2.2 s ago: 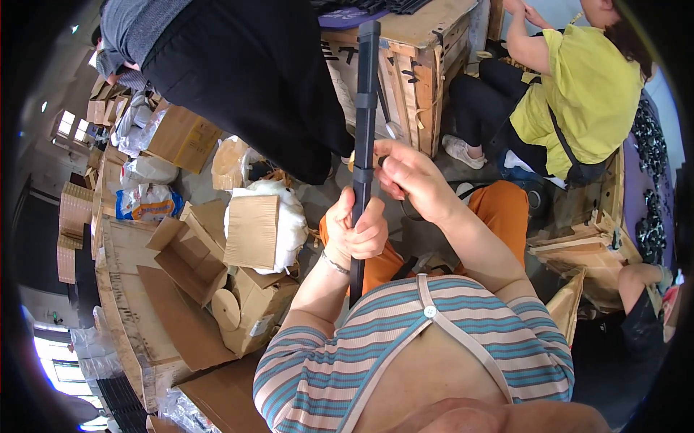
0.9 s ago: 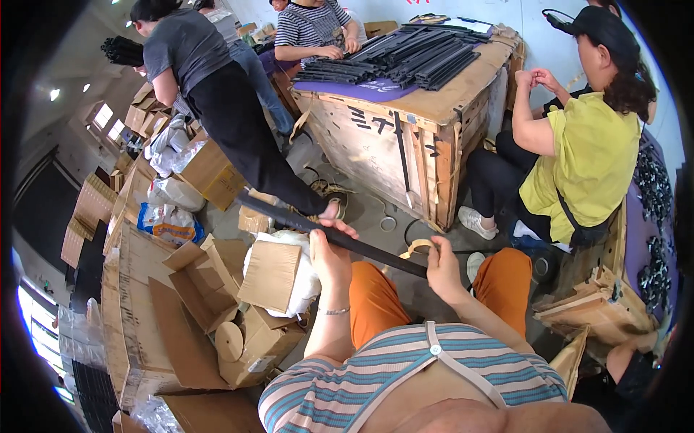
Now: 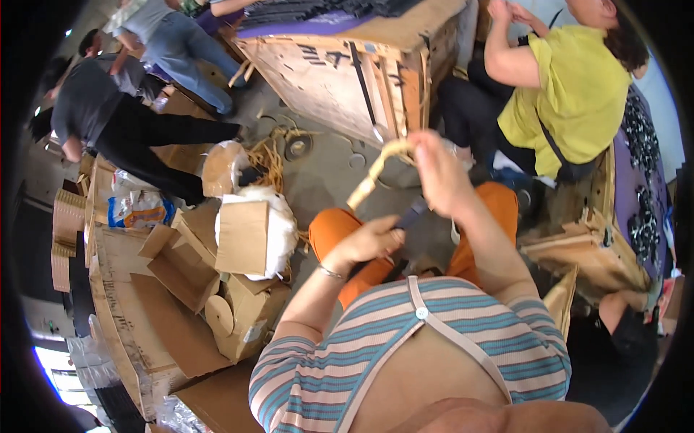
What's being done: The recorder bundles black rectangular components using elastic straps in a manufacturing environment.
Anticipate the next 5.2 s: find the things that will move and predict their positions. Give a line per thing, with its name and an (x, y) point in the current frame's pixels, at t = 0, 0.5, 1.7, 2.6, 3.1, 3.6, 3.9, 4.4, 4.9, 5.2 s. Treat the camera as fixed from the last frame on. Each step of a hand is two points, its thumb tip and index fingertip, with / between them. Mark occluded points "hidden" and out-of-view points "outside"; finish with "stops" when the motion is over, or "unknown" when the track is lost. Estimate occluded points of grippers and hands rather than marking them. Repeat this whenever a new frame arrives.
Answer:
black rectangular bar: (396, 229) (354, 236) (384, 230) (371, 222) (372, 219) (376, 218) (370, 218) (370, 223) (365, 230) (354, 223)
black tape strip with yellow backing: (401, 146) (395, 190) (388, 168) (410, 182) (407, 180) (406, 175) (398, 175) (399, 183) (398, 188) (394, 190)
left hand: (405, 232)/(400, 240) (370, 188)/(376, 175) (390, 187)/(403, 194) (368, 198)/(386, 222) (370, 198)/(386, 221) (375, 198)/(389, 223) (368, 201)/(382, 209) (362, 213)/(387, 223) (364, 209)/(371, 199) (372, 200)/(358, 194)
right hand: (419, 148)/(416, 140) (394, 199)/(408, 204) (397, 175)/(395, 179) (401, 173)/(405, 178) (398, 175)/(405, 180) (393, 173)/(401, 181) (401, 175)/(408, 182) (397, 181)/(406, 186) (401, 189)/(413, 193) (398, 193)/(410, 195)

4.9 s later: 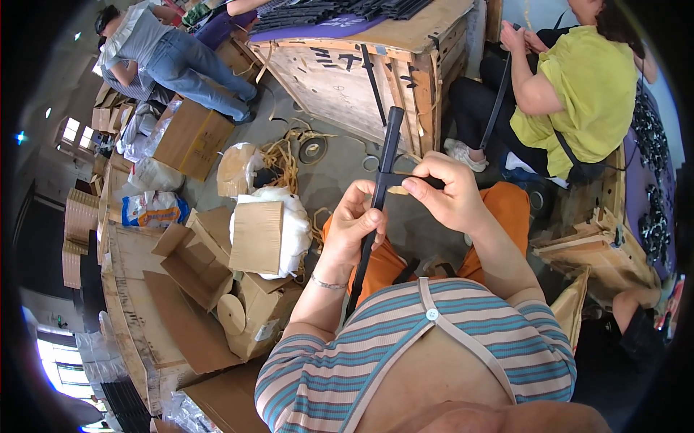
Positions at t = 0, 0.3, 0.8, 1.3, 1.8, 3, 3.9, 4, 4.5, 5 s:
black rectangular bar: (372, 225) (361, 218) (362, 219) (371, 217) (366, 220) (359, 221) (361, 218) (367, 215) (396, 197) (384, 205)
black tape strip with yellow backing: (403, 182) (399, 184) (399, 178) (401, 179) (396, 181) (374, 177) (381, 155) (388, 164) (431, 185) (434, 150)
left hand: (370, 203)/(378, 194) (379, 196)/(365, 190) (364, 194)/(369, 192) (355, 194)/(382, 208) (361, 198)/(379, 200) (347, 190)/(369, 202) (349, 190)/(361, 209) (359, 190)/(367, 206) (369, 195)/(402, 212) (387, 197)/(396, 205)
right hand: (407, 183)/(418, 187) (404, 187)/(416, 188) (403, 182)/(415, 187) (397, 178)/(404, 179) (396, 183)/(405, 184) (368, 169)/(373, 182) (378, 157)/(369, 164) (375, 166)/(368, 166) (417, 138)/(413, 140) (434, 146)/(437, 152)

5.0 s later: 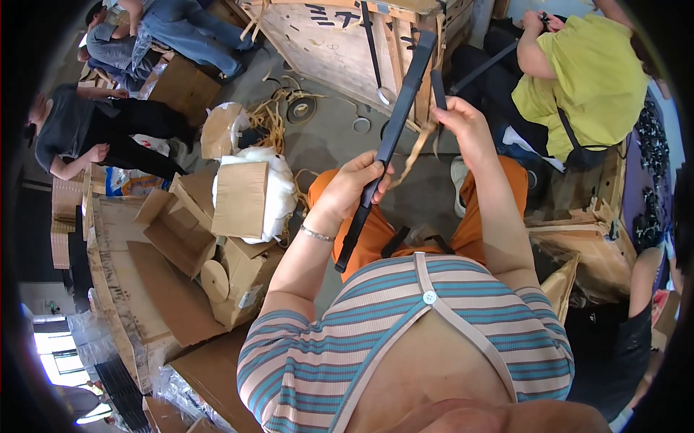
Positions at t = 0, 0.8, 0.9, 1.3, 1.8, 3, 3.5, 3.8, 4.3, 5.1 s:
black rectangular bar: (378, 168) (375, 157) (377, 160) (376, 163) (379, 157) (376, 151) (363, 150) (365, 149) (356, 143) (343, 141)
black tape strip with yellow backing: (436, 114) (404, 141) (407, 140) (406, 151) (400, 147) (395, 146) (394, 144) (392, 145) (395, 143) (406, 148)
left hand: (382, 159)/(391, 169) (374, 148)/(385, 159) (376, 148)/(387, 160) (375, 147)/(388, 162) (377, 149)/(390, 162) (375, 150)/(383, 164) (360, 153)/(374, 164) (360, 150)/(382, 162) (355, 144)/(363, 147) (329, 140)/(355, 150)
right hand: (436, 110)/(439, 116) (408, 146)/(414, 156) (413, 141)/(419, 152) (409, 142)/(413, 149) (399, 139)/(402, 146) (387, 140)/(394, 144) (400, 144)/(408, 149) (397, 144)/(405, 147) (403, 142)/(412, 150) (420, 151)/(430, 162)

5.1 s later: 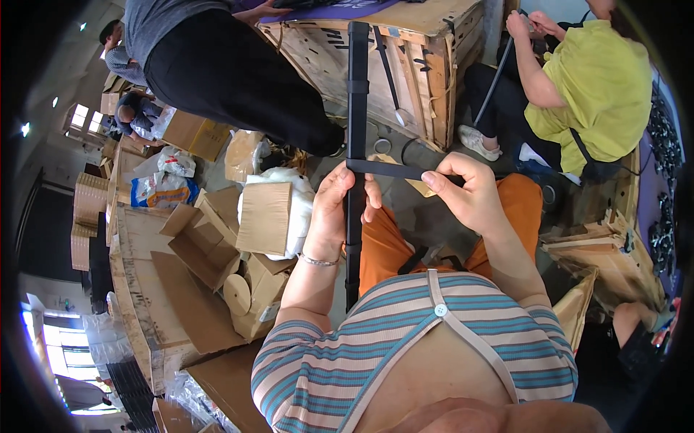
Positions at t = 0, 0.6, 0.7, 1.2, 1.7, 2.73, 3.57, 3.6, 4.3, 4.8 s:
black rectangular bar: (356, 168) (369, 174) (368, 170) (368, 169) (371, 164) (359, 121) (339, 2) (350, 1) outside outside
black tape strip with yellow backing: (414, 173) (407, 170) (399, 173) (395, 180) (408, 161) (423, 137) (423, 168) stops
left hand: (343, 168)/(368, 176) (370, 169)/(383, 189) (369, 170)/(379, 190) (370, 177)/(378, 191) (369, 166)/(375, 197) (374, 127)/(365, 139) (334, 2)/outside (343, 3)/outside (376, 13)/(378, 9) outside
right hand: (427, 176)/(438, 186) (422, 173)/(428, 175) (410, 178)/(412, 170) (384, 177)/(390, 177) (387, 173)/(387, 178) (431, 140)/(431, 144) (426, 168)/(428, 173) (427, 168)/(429, 173) (425, 168)/(428, 171) (420, 170)/(423, 172)

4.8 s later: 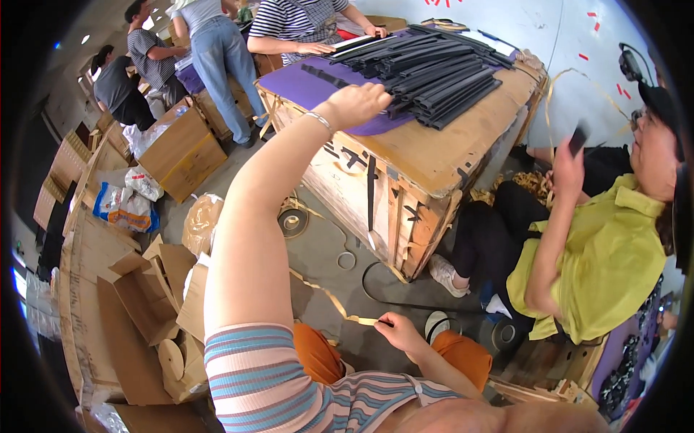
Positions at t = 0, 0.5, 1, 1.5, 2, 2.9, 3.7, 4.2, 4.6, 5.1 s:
black rectangular bar: hidden (423, 77) (405, 85) (403, 117) (294, 320) (309, 421) (315, 416) (317, 414) (319, 412) (336, 402)
black tape strip with yellow backing: (376, 323) (373, 324) (374, 322) (375, 317) (376, 330) (394, 414) (366, 410) (360, 403) (363, 397) (372, 379)
left hand: (374, 105)/(378, 100) (404, 86)/(399, 85) (370, 101)/(360, 102) (392, 154)/(385, 160) (281, 328)/(298, 335) (327, 414)/(336, 413) (330, 405)/(335, 409) (334, 403)/(338, 407) (338, 401)/(338, 404) (346, 392)/(352, 397)
right hand: (375, 323)/(378, 323) (371, 327)/(374, 325) (373, 325)/(375, 323) (372, 321)/(377, 322) (379, 343)/(389, 346) (399, 416)/(406, 413) (361, 412)/(368, 408) (355, 408)/(364, 403) (354, 401)/(365, 398) (356, 380)/(365, 382)

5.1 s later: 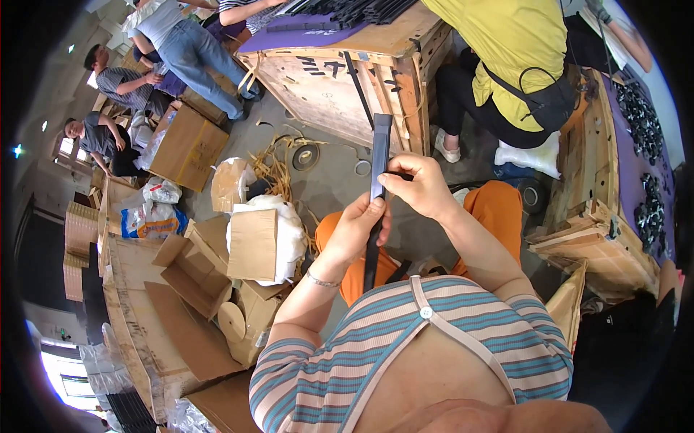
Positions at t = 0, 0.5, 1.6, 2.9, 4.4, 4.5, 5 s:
black rectangular bar: (375, 216) (369, 223) (348, 222) (347, 223) (374, 213) (378, 210) (374, 183)
black tape strip with yellow backing: (395, 176) (390, 185) (377, 190) (372, 187) (367, 162) (369, 156) (397, 133)
left hand: (379, 197)/(387, 209) (373, 215)/(373, 217) (340, 209)/(364, 216) (329, 205)/(363, 227) (364, 190)/(381, 221) (366, 191)/(387, 220) (358, 231)/(370, 244)
right hand: (382, 180)/(391, 183) (386, 187)/(396, 193) (387, 191)/(395, 193) (370, 192)/(368, 186) (387, 170)/(373, 168) (389, 166)/(376, 165) (411, 137)/(393, 131)

